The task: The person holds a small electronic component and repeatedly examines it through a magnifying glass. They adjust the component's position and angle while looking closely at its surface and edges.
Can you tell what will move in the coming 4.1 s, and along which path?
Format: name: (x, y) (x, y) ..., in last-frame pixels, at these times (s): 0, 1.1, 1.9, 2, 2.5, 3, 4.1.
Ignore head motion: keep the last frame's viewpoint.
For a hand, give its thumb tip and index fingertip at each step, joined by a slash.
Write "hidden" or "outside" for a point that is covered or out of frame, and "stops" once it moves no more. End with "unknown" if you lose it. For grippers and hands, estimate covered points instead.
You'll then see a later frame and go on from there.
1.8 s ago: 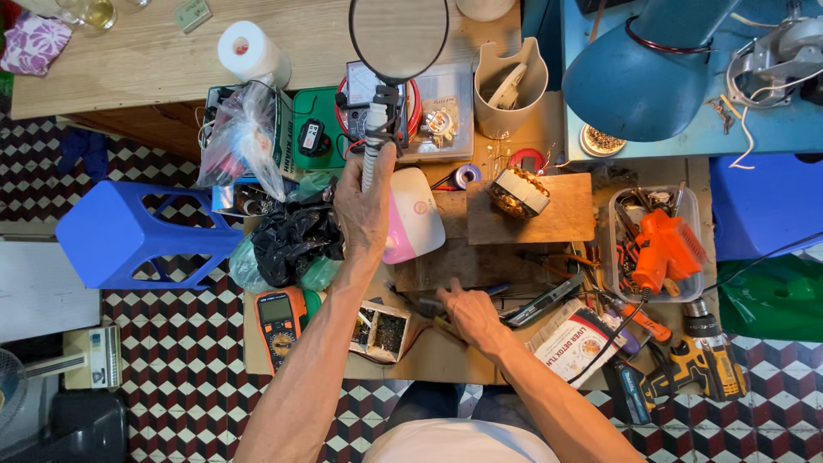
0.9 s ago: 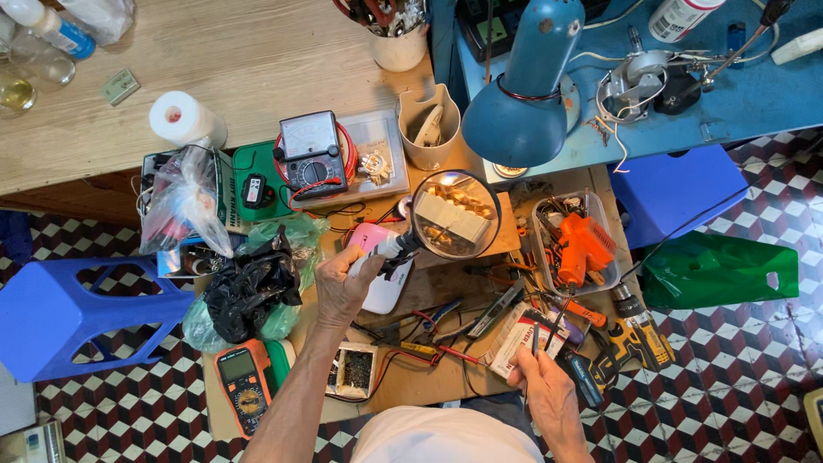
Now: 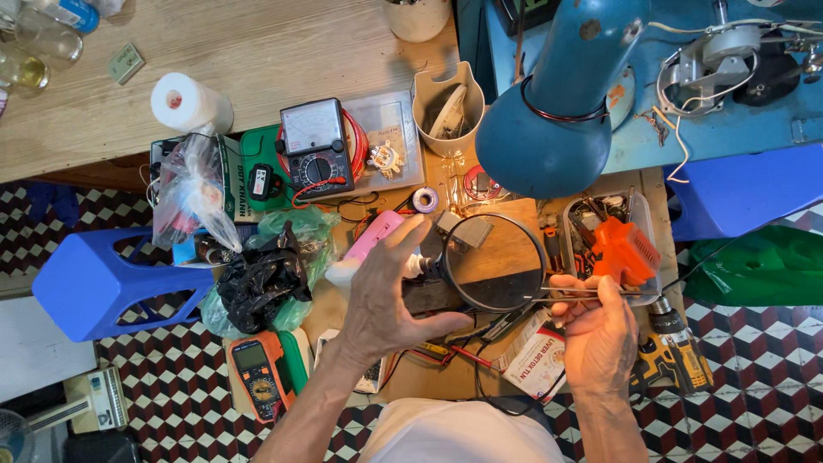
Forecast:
metal tweezers: (581, 295) (590, 266) (602, 268) (609, 267) (613, 256) (599, 265) (582, 260)
left hand: (469, 322)/(420, 224) (518, 312)/(473, 208) (479, 309)/(449, 300) (478, 309)/(440, 299) (487, 268)/(427, 227) (482, 253)/(434, 219) (485, 239)/(438, 207)
right hand: (613, 281)/(590, 282) (567, 265)/(570, 252) (573, 270)/(585, 256) (579, 266)/(592, 251) (575, 257)/(587, 242) (554, 263)/(564, 251) (548, 264)/(554, 251)

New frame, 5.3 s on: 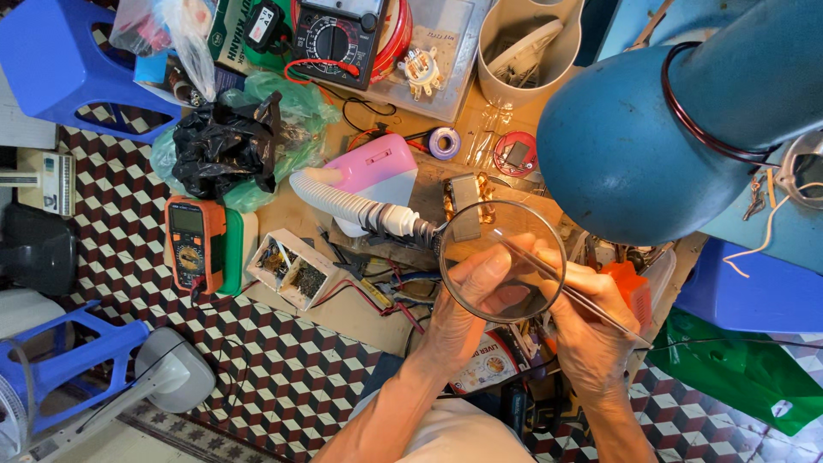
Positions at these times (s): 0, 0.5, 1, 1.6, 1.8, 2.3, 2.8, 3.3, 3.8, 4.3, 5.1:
gooseneck magnifying glass with pink base: (502, 261) (502, 261) (502, 261) (502, 261) (502, 261) (502, 261) (499, 266) (476, 237) (479, 236) stops
metal tweezers: (572, 293) (549, 282) (546, 274) (558, 293) (590, 333) (611, 298) (590, 287) (592, 285) (591, 290) (587, 297) (581, 293)
left hand: (495, 265)/(522, 245) (502, 273)/(526, 283) (505, 268)/(522, 251) (490, 255)/(517, 261) (503, 282)/(521, 278) (401, 274)/(384, 203) (407, 257)/(416, 212) (434, 257)/(378, 227) (428, 257)/(383, 214) (464, 305)/(469, 310) (506, 262)/(537, 242)
right hand: (543, 286)/(553, 269) (575, 333)/(575, 287) (535, 282)/(533, 262) (564, 338)/(577, 279) (549, 333)/(562, 293) (572, 288)/(575, 267) (551, 280)/(565, 259) (552, 274)/(568, 255) (554, 278)/(571, 261) (551, 286)/(569, 264) (545, 281)/(555, 261)

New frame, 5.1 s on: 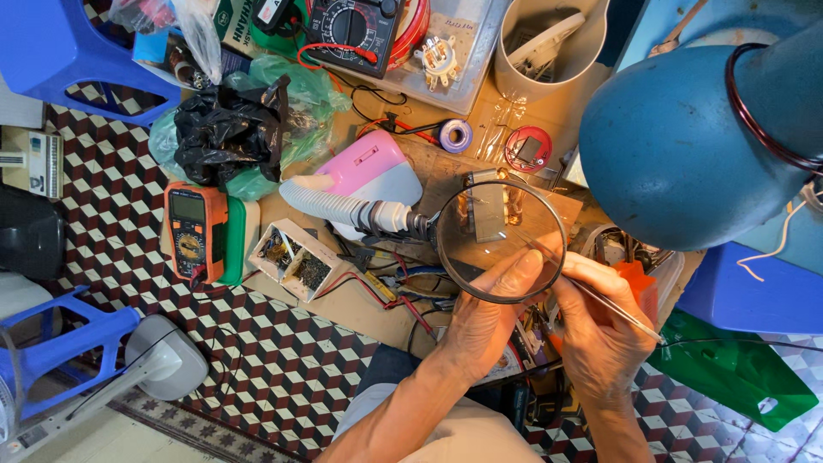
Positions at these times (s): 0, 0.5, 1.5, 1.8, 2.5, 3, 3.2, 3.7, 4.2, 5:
left hand: (522, 261)/(551, 241) (526, 254)/(558, 258) (527, 258)/(556, 232) (525, 256)/(554, 228) (526, 257)/(555, 230) (525, 255)/(554, 229) (523, 254)/(552, 228) (513, 250)/(552, 229) (515, 245)/(553, 232) (515, 243)/(555, 233)
right hand: (558, 282)/(570, 262) (554, 280)/(564, 259) (556, 283)/(565, 259) (556, 282)/(565, 256) (558, 282)/(563, 255) (557, 281)/(558, 255) (558, 282)/(559, 257) (577, 295)/(559, 268) (584, 303)/(556, 272) (585, 303)/(557, 272)

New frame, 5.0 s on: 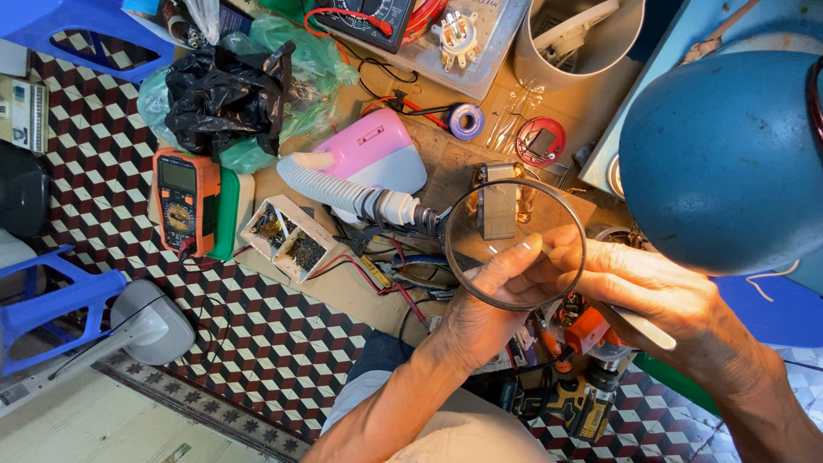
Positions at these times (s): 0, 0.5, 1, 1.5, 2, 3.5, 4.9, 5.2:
metal tweezers: (606, 304) (606, 304) (602, 303) (578, 347) (565, 361) (549, 343) (544, 353) (549, 355)
left hand: (524, 245)/(566, 237) (523, 247)/(567, 237) (531, 251)/(574, 242) (530, 280)/(552, 280) (524, 300)/(544, 308) (524, 277)/(544, 278) (527, 285)/(545, 290) (538, 286)/(530, 313)
right hand: (592, 313)/(567, 279) (594, 312)/(566, 280) (577, 307)/(569, 275) (540, 321)/(560, 300) (553, 339)/(561, 334) (543, 322)/(547, 325) (529, 329)/(544, 325) (544, 331)/(545, 329)

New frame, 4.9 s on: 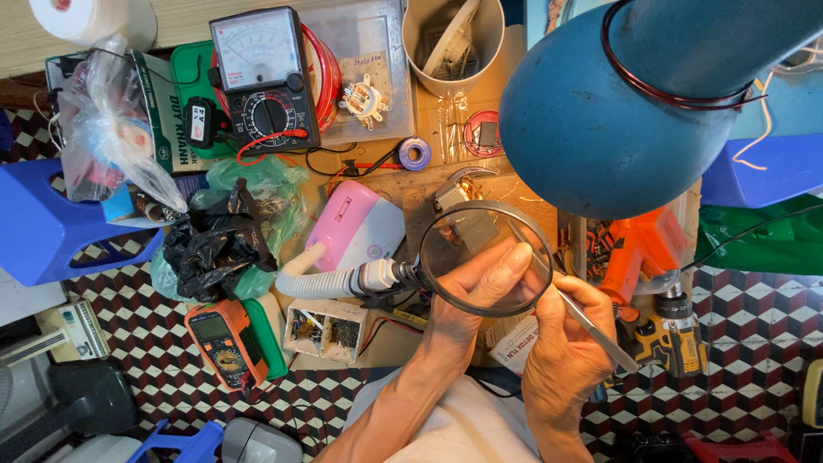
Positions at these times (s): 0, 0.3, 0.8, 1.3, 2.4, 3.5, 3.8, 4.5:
left hand: (515, 257)/(537, 251) (523, 253)/(533, 279) (508, 253)/(532, 265) (510, 252)/(526, 256) (504, 249)/(523, 247) (502, 248)/(522, 250) stops

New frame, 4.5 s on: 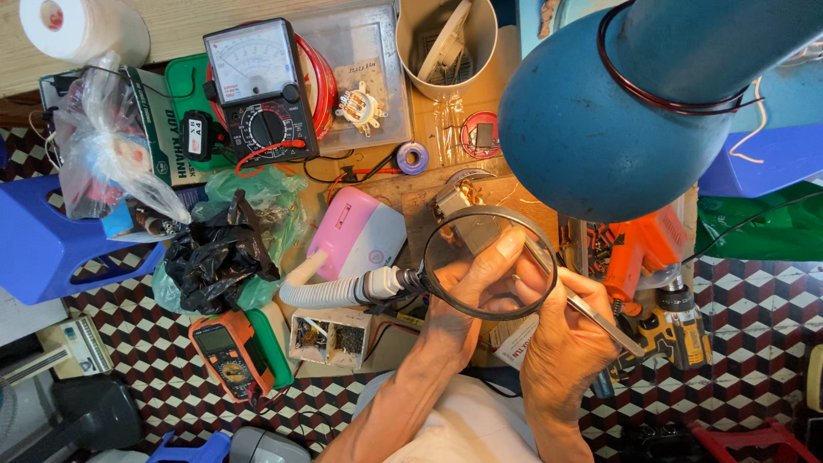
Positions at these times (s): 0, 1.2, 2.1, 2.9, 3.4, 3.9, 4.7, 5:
left hand: (503, 246)/(523, 252) (501, 248)/(523, 252) (502, 245)/(524, 258) (502, 244)/(525, 274) (500, 246)/(525, 250) stops
right hand: (552, 277)/(552, 271) (554, 280)/(553, 276) (552, 278)/(550, 272) (553, 280)/(552, 274) (552, 278)/(552, 271) (544, 279)/(547, 262) (536, 281)/(542, 267) (535, 283)/(541, 265)

